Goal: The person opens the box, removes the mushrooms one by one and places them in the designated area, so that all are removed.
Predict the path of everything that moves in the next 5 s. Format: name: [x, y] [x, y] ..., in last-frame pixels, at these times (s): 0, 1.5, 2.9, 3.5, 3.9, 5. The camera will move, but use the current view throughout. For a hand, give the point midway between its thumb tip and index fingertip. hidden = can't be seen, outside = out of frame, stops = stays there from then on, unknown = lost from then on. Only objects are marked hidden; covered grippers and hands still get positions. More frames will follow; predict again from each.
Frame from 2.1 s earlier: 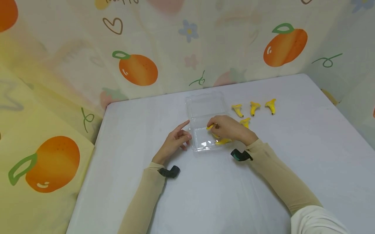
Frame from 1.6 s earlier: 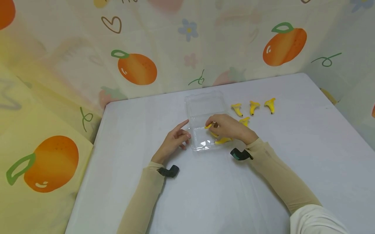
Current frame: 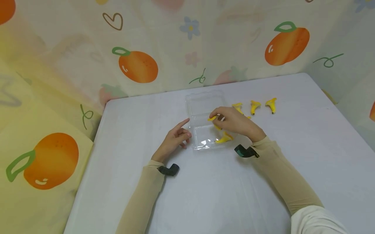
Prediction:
yellow toy peeled banana: [216, 122] [220, 118] [227, 114] [231, 113] [233, 112] [241, 109]
right hand: [208, 120] [213, 116] [219, 111] [222, 110] [225, 110] [233, 104]

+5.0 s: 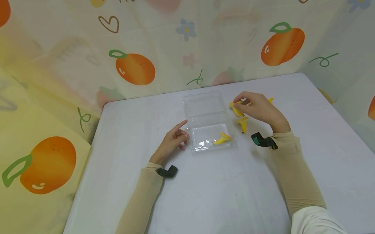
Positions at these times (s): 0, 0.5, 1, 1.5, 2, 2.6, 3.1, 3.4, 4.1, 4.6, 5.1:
yellow toy peeled banana: [238, 109] [241, 108] [244, 107] [245, 108] [248, 108] [252, 108] [256, 110] [257, 111] [259, 116] [260, 117] [260, 119]
right hand: [230, 105] [234, 104] [236, 103] [237, 103] [239, 104] [244, 102] [247, 104] [248, 105] [250, 110] [251, 113] [252, 114]

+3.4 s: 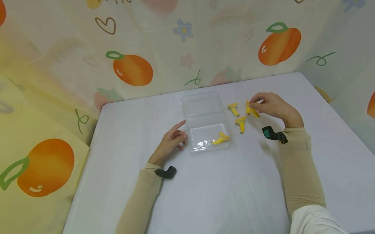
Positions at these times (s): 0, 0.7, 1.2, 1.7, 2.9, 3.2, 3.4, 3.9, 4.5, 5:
yellow toy peeled banana: [254, 110] [256, 115] stops
right hand: [245, 105] [247, 110] [249, 113] [249, 113] [249, 115] [250, 115] [250, 113] [252, 105] [250, 99] [243, 98]

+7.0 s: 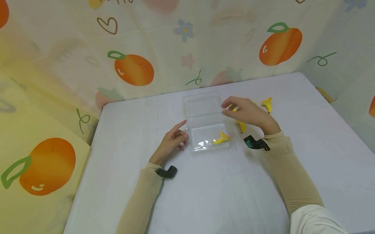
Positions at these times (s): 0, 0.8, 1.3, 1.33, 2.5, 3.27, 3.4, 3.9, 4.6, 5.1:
right hand: [220, 111] [215, 117] [211, 123] [210, 124] [208, 131] [208, 136] stops

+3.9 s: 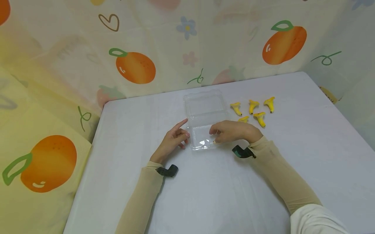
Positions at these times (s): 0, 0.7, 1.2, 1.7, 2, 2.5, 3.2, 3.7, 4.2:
yellow toy peeled banana: [222, 139] [221, 140] [221, 142] [218, 144] [217, 144] [217, 144] [214, 141] [216, 140] [211, 137]

